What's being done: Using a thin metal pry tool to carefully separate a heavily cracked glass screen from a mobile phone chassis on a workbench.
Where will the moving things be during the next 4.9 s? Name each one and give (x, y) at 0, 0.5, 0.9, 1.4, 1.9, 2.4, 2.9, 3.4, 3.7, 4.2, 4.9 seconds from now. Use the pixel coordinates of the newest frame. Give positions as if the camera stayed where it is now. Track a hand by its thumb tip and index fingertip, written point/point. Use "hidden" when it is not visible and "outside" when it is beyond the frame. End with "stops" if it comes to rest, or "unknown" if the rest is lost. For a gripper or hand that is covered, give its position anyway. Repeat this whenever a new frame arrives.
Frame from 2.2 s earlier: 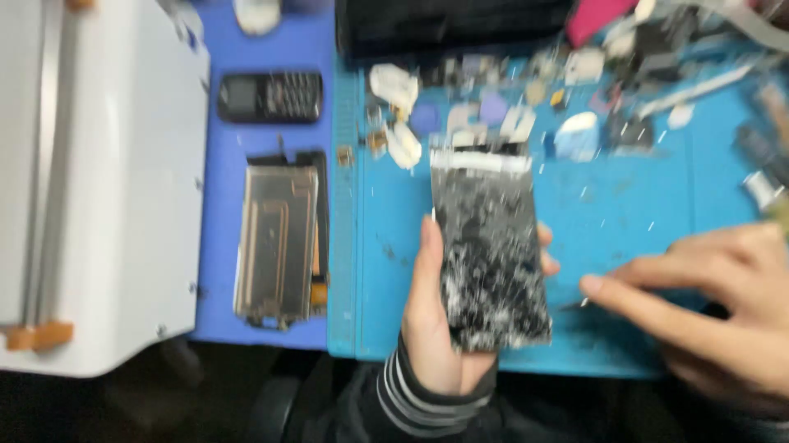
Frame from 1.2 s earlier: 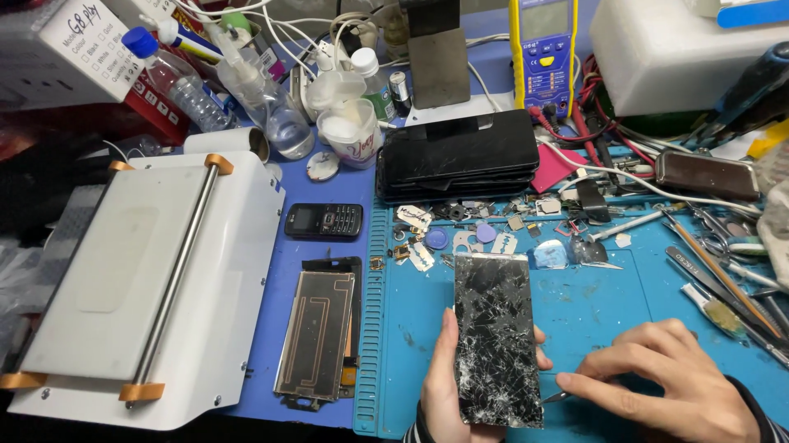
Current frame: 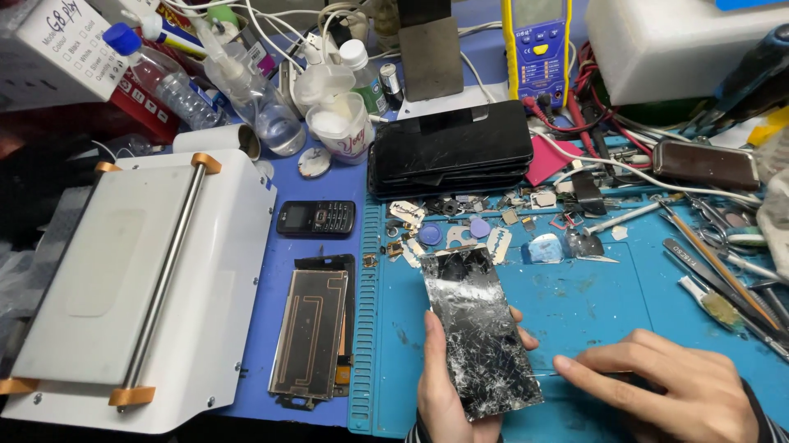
cracked phone screen: (480, 331) (480, 334) (481, 334) (478, 333) (463, 275) (460, 307) (460, 331) (459, 346) (460, 352) (474, 355) (467, 359)
thin metal scalpel pry tool: (555, 375) (554, 387) (568, 364) (567, 355) (573, 308) (570, 354) (573, 376) (586, 410) (585, 413) (585, 427) (600, 421)
left hand: (426, 321)/(487, 297) (425, 323)/(487, 298) (426, 322)/(486, 296) (426, 319)/(491, 296) (409, 267)/(484, 251) (409, 300)/(478, 279) (408, 325)/(478, 307) (410, 344)/(476, 320) (411, 350)/(476, 327) (425, 347)/(490, 335) (420, 360)/(482, 331)
right hand: (609, 406)/(562, 372) (609, 414)/(564, 384) (614, 395)/(569, 365) (614, 394)/(573, 361) (625, 344)/(578, 310) (618, 382)/(571, 354) (604, 375)/(575, 363) (631, 434)/(604, 408) (636, 441)/(607, 421) outside/(601, 434) outside/(613, 423)

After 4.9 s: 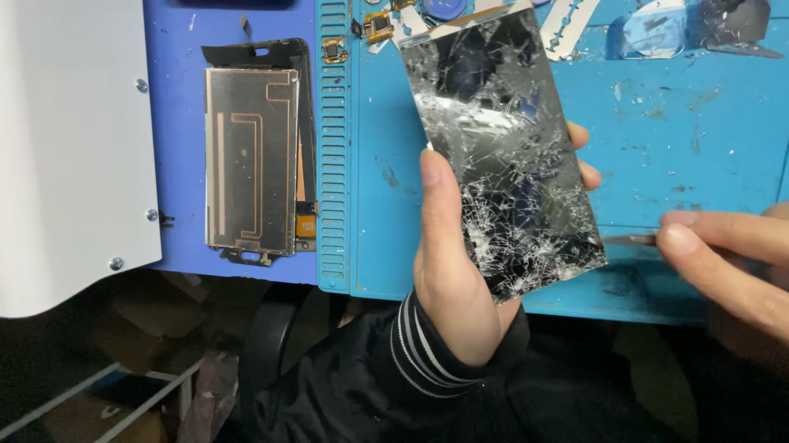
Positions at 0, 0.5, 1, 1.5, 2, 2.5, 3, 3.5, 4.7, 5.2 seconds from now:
cracked phone screen: (503, 153) (500, 149) (497, 150) (496, 151) (513, 153) (521, 154) (528, 158) (521, 155) (529, 164) (530, 165)
thin metal scalpel pry tool: (642, 240) (637, 245) (639, 217) (637, 213) (640, 239) (629, 245) (624, 246) (624, 242) (619, 249) (610, 253)
left hand: (426, 155)/(533, 109) (423, 147)/(533, 107) (419, 149)/(529, 109) (419, 148)/(529, 111) (434, 139)/(543, 112) (440, 136)/(555, 117) (445, 134)/(558, 120) (443, 135)/(549, 113) (450, 136)/(562, 124) (453, 137)/(561, 121)
right hand: (692, 278)/(668, 242) (703, 285)/(655, 233) (710, 273)/(659, 215) (714, 256)/(662, 212) (726, 274)/(671, 221) (682, 269)/(654, 236) (682, 260)/(642, 245) (691, 270)/(648, 238) (681, 267)/(631, 247) (664, 269)/(620, 256)

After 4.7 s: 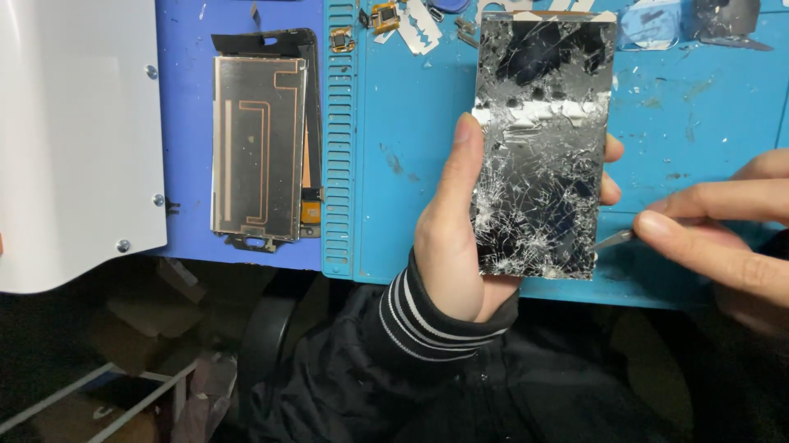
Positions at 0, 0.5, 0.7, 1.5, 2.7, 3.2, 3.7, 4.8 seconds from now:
cracked phone screen: (541, 145) (542, 147) (542, 146) (534, 141) (502, 133) (497, 138) (501, 138) (504, 133)
thin metal scalpel pry tool: (624, 236) (616, 239) (616, 238) (631, 236) (631, 230) (616, 225) (633, 211) (620, 221)
left hand: (463, 117)/(575, 106) (465, 118)/(574, 103) (466, 118)/(574, 101) (456, 122)/(565, 99) (430, 137)/(540, 87) (423, 144)/(522, 89) (422, 139)/(531, 93) (432, 137)/(543, 95)
right hand: (684, 254)/(637, 233) (669, 254)/(626, 241) (686, 259)/(632, 238) (687, 248)/(652, 231) (712, 254)/(649, 220) (709, 257)/(645, 206) (715, 264)/(655, 212) (706, 280)/(638, 222)

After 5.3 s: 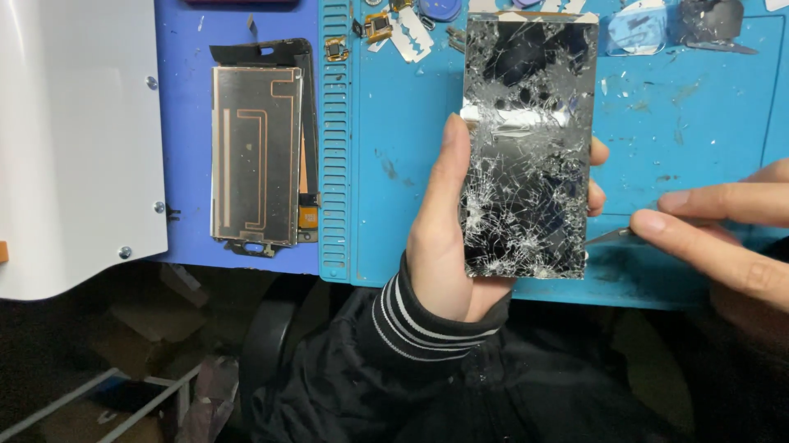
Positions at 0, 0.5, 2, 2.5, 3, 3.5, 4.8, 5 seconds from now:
thin metal scalpel pry tool: (620, 234) (615, 246) (618, 243) (612, 254) (619, 231) (631, 208) (615, 232) (615, 230)
left hand: (451, 120)/(568, 114) (462, 124)/(569, 108) (456, 123)/(567, 106) (453, 122)/(568, 112) (449, 122)/(560, 105) (442, 134)/(558, 108) (435, 133)/(547, 106) (436, 133)/(550, 109)
right hand: (705, 256)/(647, 231) (705, 265)/(637, 237) (692, 253)/(646, 236) (692, 258)/(636, 241) (692, 245)/(638, 223) (705, 246)/(650, 209) (689, 259)/(629, 231) (679, 253)/(625, 229)

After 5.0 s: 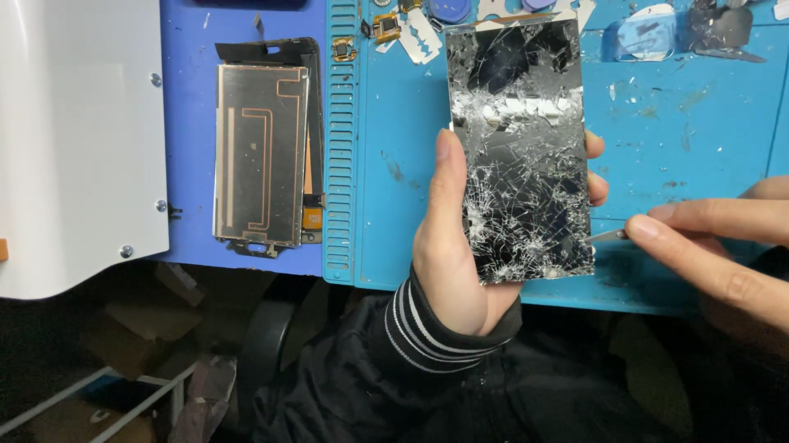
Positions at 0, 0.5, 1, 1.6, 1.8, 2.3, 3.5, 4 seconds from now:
cracked phone screen: (521, 148) (522, 146) (535, 157) (537, 158) (533, 155) (522, 146) (512, 147) (513, 140)
thin metal scalpel pry tool: (618, 234) (614, 232) (614, 246) (610, 246) (612, 242) (644, 231) (652, 212) (645, 233)
left hand: (441, 134)/(556, 112) (444, 130)/(560, 110) (458, 127)/(569, 109) (461, 128)/(567, 110) (455, 128)/(564, 109) (445, 127)/(557, 104) (434, 139)/(544, 101) (433, 138)/(543, 97)
right hand: (681, 257)/(628, 233) (687, 273)/(626, 230) (690, 283)/(627, 249) (686, 290)/(615, 257) (672, 272)/(619, 249) (696, 273)/(660, 227) (682, 225)/(691, 182) (684, 250)/(675, 209)

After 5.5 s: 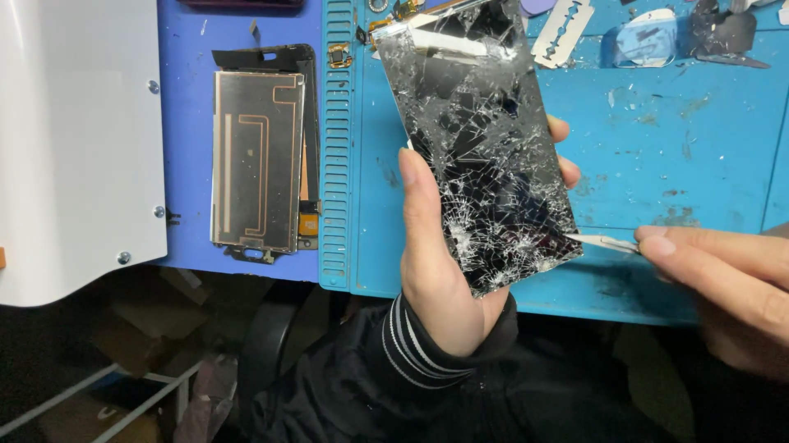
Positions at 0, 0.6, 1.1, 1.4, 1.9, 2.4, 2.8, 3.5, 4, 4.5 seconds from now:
cracked phone screen: (481, 143) (487, 144) (488, 149) (488, 145) (484, 142) (493, 151) (498, 153) (491, 144) (464, 149) (476, 150)
thin metal scalpel pry tool: (619, 245) (623, 232) (656, 209) (629, 234) (622, 232) (623, 233) (622, 233) (625, 235) (618, 231) (619, 229)
left hand: (409, 155)/(516, 103) (411, 152)/(518, 104) (415, 151)/(503, 94) (405, 151)/(510, 102) (409, 154)/(513, 100) (415, 149)/(520, 110) (425, 145)/(519, 102) (416, 151)/(511, 101) (395, 182)/(490, 115) (404, 165)/(504, 109)
right hand: (672, 265)/(656, 249) (681, 263)/(655, 242) (696, 280)/(681, 230) (686, 263)/(675, 240) (676, 259)/(659, 239) (680, 265)/(659, 241) (674, 285)/(653, 236) (679, 266)/(661, 240) (667, 256)/(650, 238) (680, 277)/(652, 238)

